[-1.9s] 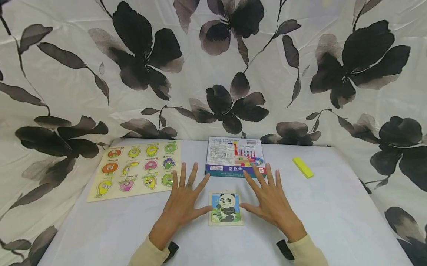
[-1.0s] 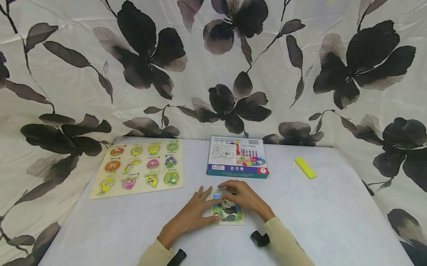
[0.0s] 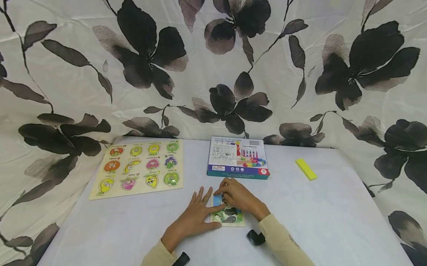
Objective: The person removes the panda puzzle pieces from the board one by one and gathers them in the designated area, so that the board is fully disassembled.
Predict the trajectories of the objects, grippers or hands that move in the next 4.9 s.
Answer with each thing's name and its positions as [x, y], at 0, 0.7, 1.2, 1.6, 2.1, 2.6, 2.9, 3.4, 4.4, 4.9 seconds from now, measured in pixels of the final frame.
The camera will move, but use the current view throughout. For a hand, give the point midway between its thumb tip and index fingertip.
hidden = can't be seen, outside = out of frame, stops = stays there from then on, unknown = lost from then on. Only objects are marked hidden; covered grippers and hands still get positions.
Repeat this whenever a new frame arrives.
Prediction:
blue sky corner puzzle piece: [218, 199] [218, 198] [218, 199] [219, 197] [245, 192] [250, 197] [252, 198] [252, 198] hidden hidden
right hand: [213, 194] [213, 192] [213, 194] [215, 192] [240, 188] [245, 193] [246, 193] [247, 193] [217, 191] [215, 198]

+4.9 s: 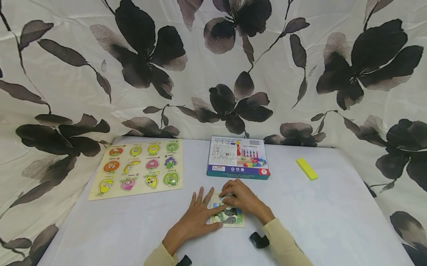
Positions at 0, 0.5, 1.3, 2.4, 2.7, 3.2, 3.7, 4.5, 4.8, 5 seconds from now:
panda face puzzle piece: [226, 198] [227, 198] [228, 198] [232, 192] [252, 187] [266, 197] [265, 199] stops
right hand: [215, 198] [215, 199] [221, 197] [229, 190] [247, 186] [263, 195] [261, 197] [249, 186] [229, 191] [226, 195]

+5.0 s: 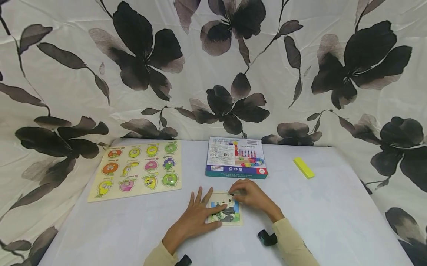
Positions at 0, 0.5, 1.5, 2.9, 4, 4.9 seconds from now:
panda ear corner puzzle piece: [234, 197] [233, 198] [234, 197] [269, 192] [277, 197] [276, 199]
right hand: [224, 195] [225, 200] [226, 197] [264, 190] [271, 194] [212, 197]

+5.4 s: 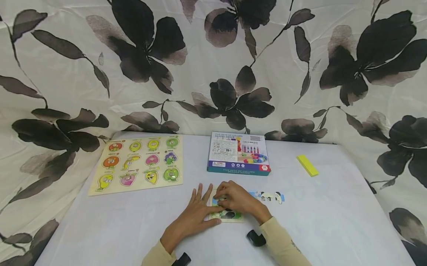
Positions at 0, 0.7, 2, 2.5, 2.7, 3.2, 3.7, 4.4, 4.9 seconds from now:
blue and green bamboo puzzle piece: [216, 203] [217, 203] [219, 198] [243, 192] [251, 197] [255, 207] [255, 207] hidden hidden
right hand: [210, 201] [212, 200] [214, 196] [239, 191] [247, 196] [251, 205] [251, 205] [233, 196] [222, 196]

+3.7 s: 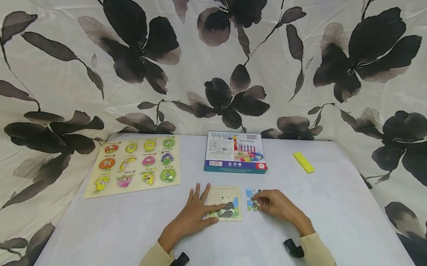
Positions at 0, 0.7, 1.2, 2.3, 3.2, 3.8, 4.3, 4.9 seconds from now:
black and white panda chest puzzle piece: [225, 201] [225, 201] [225, 201] [224, 201] [224, 201] [224, 200] [224, 199] [244, 192]
right hand: [248, 203] [230, 195] [219, 195] [220, 195] [218, 197] [218, 197] [218, 195] [239, 189]

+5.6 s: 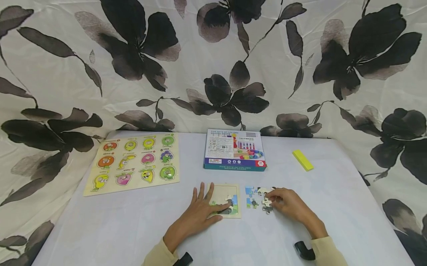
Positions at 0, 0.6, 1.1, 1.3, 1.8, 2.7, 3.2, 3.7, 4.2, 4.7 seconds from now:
right hand: [261, 199] [259, 200] [258, 201] [257, 204] [257, 201] [224, 197] stops

